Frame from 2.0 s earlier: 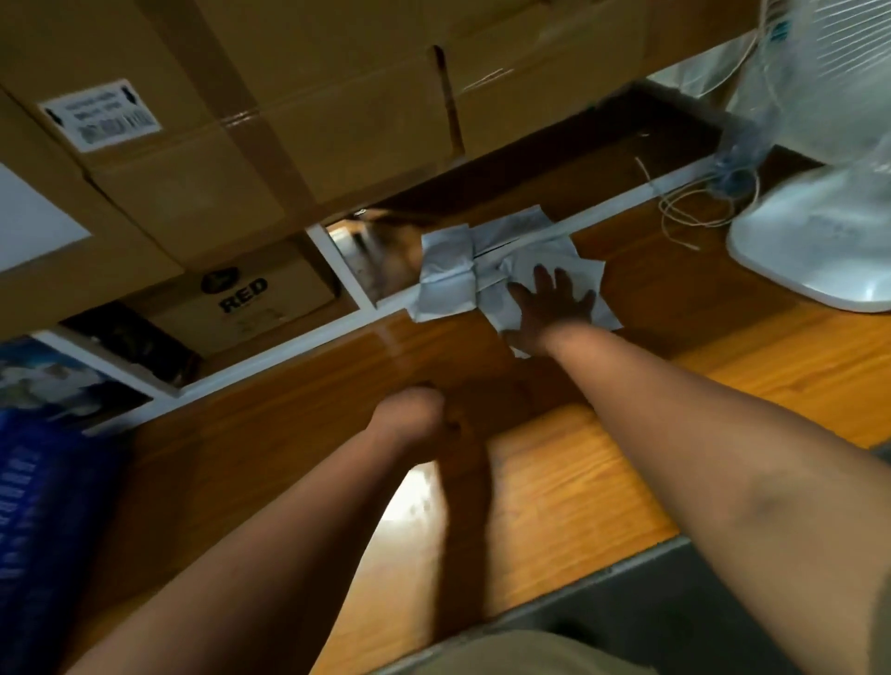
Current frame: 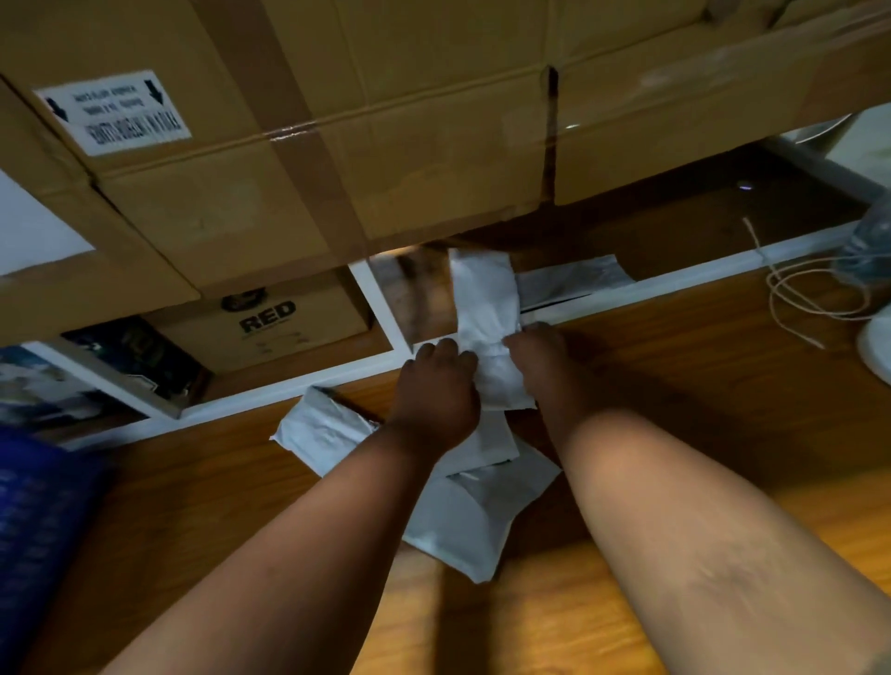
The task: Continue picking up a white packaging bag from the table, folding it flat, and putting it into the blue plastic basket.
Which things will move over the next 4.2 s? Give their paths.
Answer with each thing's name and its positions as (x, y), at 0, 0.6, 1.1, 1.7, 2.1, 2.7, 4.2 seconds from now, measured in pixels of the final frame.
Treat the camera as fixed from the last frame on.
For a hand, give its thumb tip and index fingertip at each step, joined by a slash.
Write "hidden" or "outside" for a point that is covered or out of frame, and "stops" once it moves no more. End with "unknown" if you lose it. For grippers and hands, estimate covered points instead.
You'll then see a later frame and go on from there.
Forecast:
white packaging bag: (568, 281) (568, 281) (558, 280) (519, 296) (419, 410) (238, 595) (265, 668)
white packaging bag: (487, 320) (429, 384) (440, 379) (444, 373) (411, 399) stops
white packaging bag: hidden (505, 449) (385, 417) stops
left hand: (467, 389)/(465, 371) (458, 442)/(450, 403) (486, 408)/(466, 377) (471, 406)/(453, 385) (351, 470)/(351, 456) (162, 654)/(158, 629) outside
right hand: (506, 341)/(514, 329) (472, 407)/(476, 411) (484, 327)/(494, 327) (484, 353)/(485, 336) (374, 492)/(371, 461) outside outside/(219, 639)

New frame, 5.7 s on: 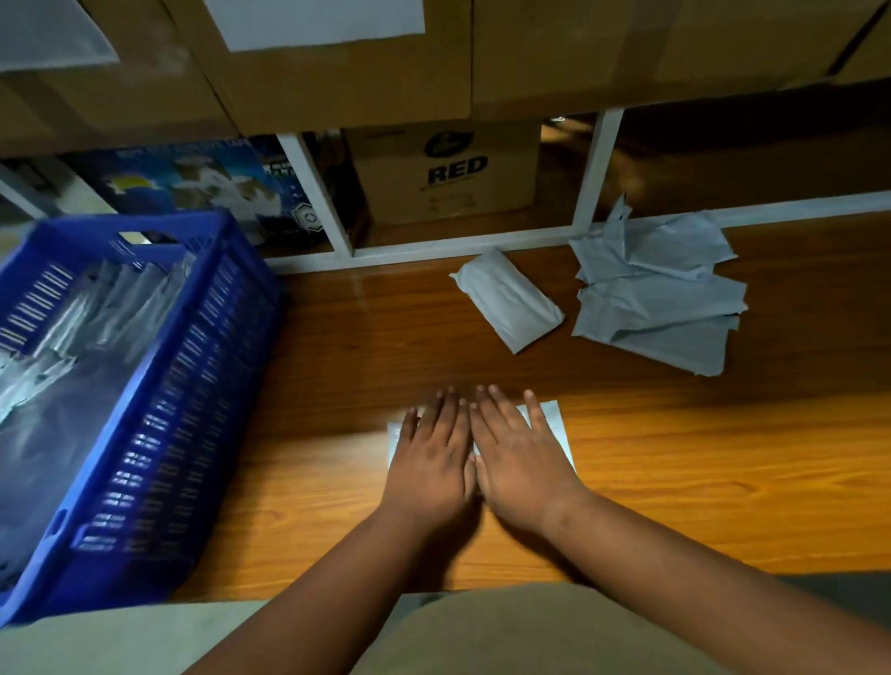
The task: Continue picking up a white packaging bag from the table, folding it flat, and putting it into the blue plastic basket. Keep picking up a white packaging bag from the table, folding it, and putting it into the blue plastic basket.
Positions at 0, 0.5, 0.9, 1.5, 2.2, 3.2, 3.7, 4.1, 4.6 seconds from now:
white packaging bag: (480, 440) (475, 456) (467, 450) (465, 456) (382, 420) (131, 427) (149, 403) (44, 462) (44, 462)
left hand: (471, 457)/(462, 406) (473, 454)/(466, 403) (471, 455)/(462, 408) (502, 443)/(494, 398) (368, 416)/(360, 398) outside (35, 416)/outside (390, 329)/(366, 324) (558, 348)/(557, 307)
right hand: (475, 452)/(475, 402) (480, 451)/(480, 401) (487, 448)/(482, 397) (509, 445)/(507, 396) (381, 396)/(371, 384) (65, 392)/(71, 396) (101, 354)/(79, 335) (409, 329)/(407, 315) (615, 363)/(606, 346)

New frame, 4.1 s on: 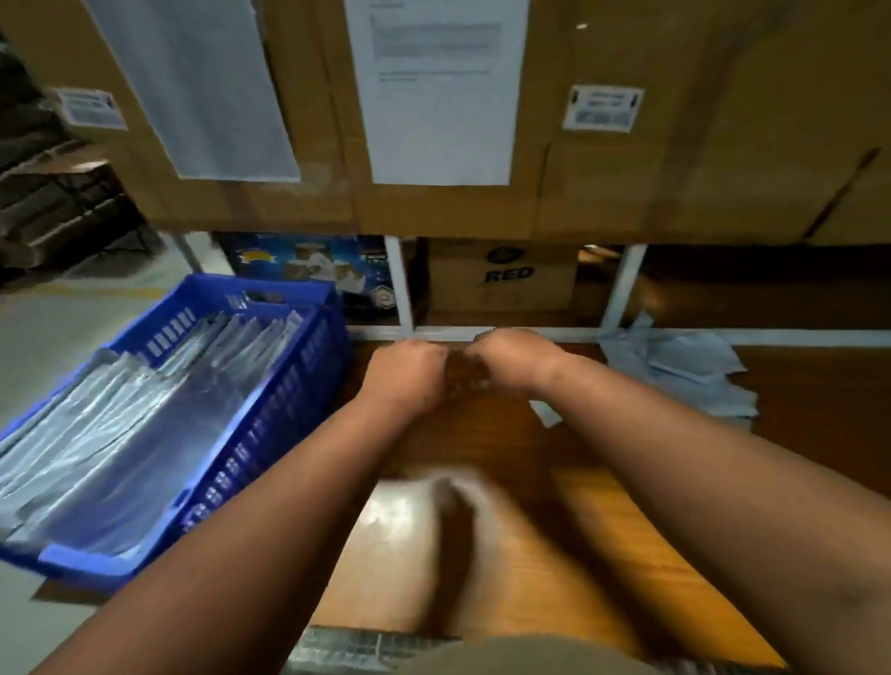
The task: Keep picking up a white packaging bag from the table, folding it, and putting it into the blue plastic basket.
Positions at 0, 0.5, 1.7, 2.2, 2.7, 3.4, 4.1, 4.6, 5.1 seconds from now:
white packaging bag: (546, 411) (550, 372) (481, 510) (486, 523) (488, 522) (498, 513) (497, 513) (514, 515) (515, 520)
left hand: (459, 382)/(442, 375) (588, 425)/(588, 390) (466, 497)/(452, 469) (459, 507)/(452, 466) (458, 506)/(454, 466) (493, 513)/(486, 474) (494, 515)/(486, 473) (517, 509)/(499, 470) (517, 510)/(498, 469)
right hand: (471, 386)/(470, 375) (639, 443)/(631, 429) (487, 491)/(480, 464) (460, 504)/(464, 462) (463, 499)/(465, 459) (498, 507)/(503, 465) (498, 500)/(500, 459) (523, 503)/(529, 465) (522, 506)/(526, 466)

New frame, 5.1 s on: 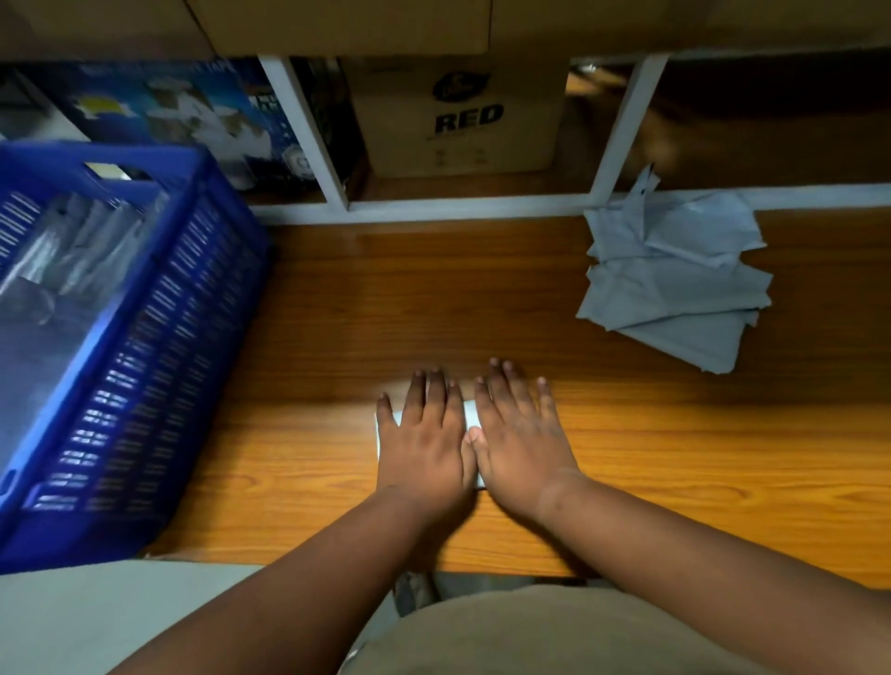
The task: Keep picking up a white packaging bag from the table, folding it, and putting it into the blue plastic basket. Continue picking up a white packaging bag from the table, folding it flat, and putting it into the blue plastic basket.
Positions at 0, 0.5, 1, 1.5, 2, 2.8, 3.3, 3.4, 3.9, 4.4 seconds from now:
white packaging bag: (466, 443) (428, 476) (113, 355) outside (29, 416) (3, 423) stops
white packaging bag: (671, 290) (671, 290) (671, 290) (671, 290) (671, 290) (671, 290) (667, 289) (670, 288) (652, 291) (481, 394)
left hand: (468, 434)/(450, 385) (435, 493)/(393, 456) (1, 388)/outside outside outside (415, 334)/(403, 282) (621, 367)/(625, 332) (637, 347)/(639, 311) (651, 306)/(655, 273) (448, 449)/(459, 404)
right hand: (475, 427)/(483, 379) (437, 479)/(432, 418) (86, 330)/(81, 315) outside outside (419, 326)/(421, 290) (700, 350)/(700, 317) (706, 336)/(709, 298) (683, 317)/(674, 290) (527, 441)/(499, 398)

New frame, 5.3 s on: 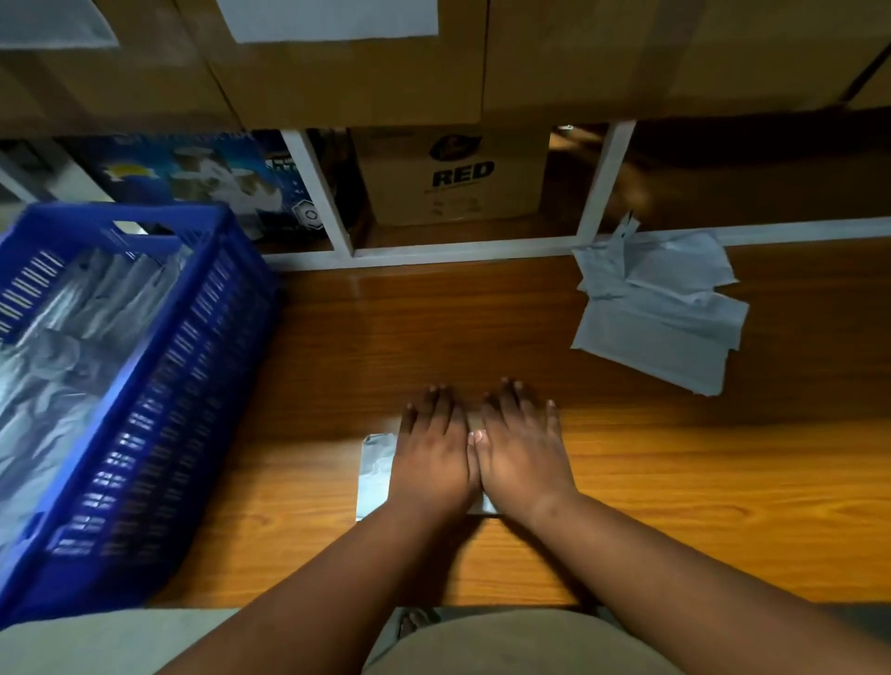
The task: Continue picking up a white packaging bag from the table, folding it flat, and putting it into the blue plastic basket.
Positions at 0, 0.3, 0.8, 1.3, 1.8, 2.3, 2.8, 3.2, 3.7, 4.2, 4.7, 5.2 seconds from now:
white packaging bag: (443, 475) (438, 471) (441, 474) (425, 477) (429, 477) (413, 491) (415, 468) (233, 371) (9, 442) (59, 454) (23, 467) (23, 467)
left hand: (470, 437)/(454, 404) (469, 435)/(454, 399) (461, 441)/(447, 404) (418, 461)/(408, 417) (421, 465)/(410, 418) (394, 510)/(372, 460) (361, 458)/(348, 447) (108, 423)/(58, 438) outside outside (214, 391)/(184, 378) (593, 394)/(583, 369)
right hand: (479, 429)/(485, 394) (476, 431)/(478, 395) (472, 429)/(475, 393) (431, 455)/(431, 414) (431, 458)/(431, 415) (429, 478)/(435, 424) (427, 467)/(415, 432) (278, 333)/(269, 324) (10, 366)/outside (70, 411)/(52, 406) (225, 382)/(221, 355) (631, 390)/(624, 363)

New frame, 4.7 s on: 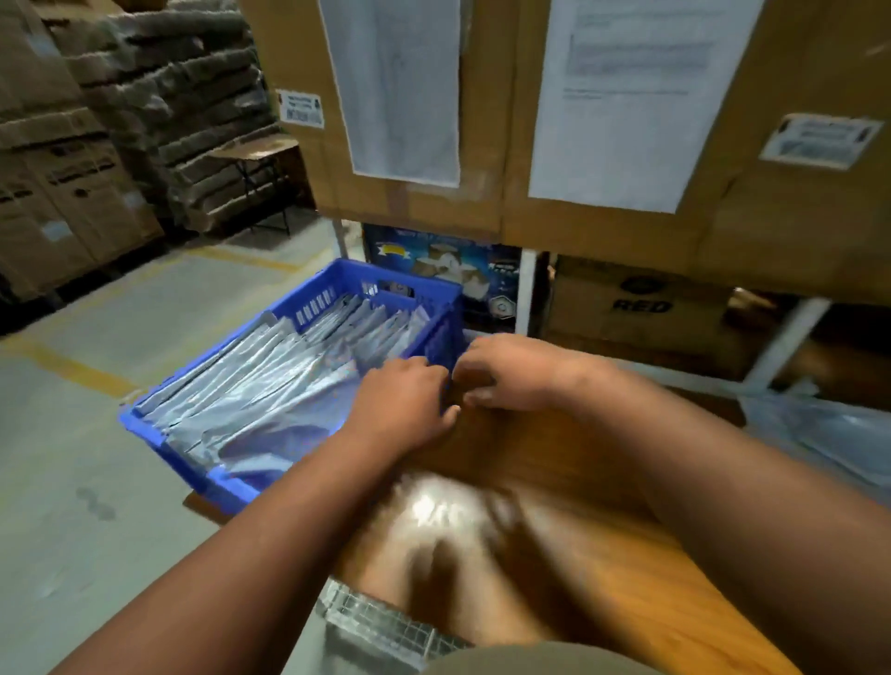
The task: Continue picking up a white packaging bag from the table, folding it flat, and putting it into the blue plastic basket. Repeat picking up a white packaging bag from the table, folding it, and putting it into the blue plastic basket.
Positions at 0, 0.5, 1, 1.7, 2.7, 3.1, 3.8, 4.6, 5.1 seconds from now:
white packaging bag: (823, 506) (823, 506) (825, 516) (582, 539) (572, 544) (572, 536) (578, 545) (570, 562) (460, 412)
left hand: (460, 407)/(439, 392) (766, 531)/(754, 503) (800, 560)/(797, 505) (570, 604)/(566, 571) (541, 505)/(524, 467) (554, 501)/(536, 462) (588, 519)/(574, 481) (578, 521)/(546, 514) (445, 416)/(428, 403)
right hand: (465, 403)/(460, 385) (808, 543)/(799, 516) (852, 586)/(835, 537) (614, 586)/(616, 571) (548, 508)/(553, 478) (560, 506)/(558, 478) (587, 516)/(582, 483) (577, 520)/(587, 516) (479, 391)/(491, 385)

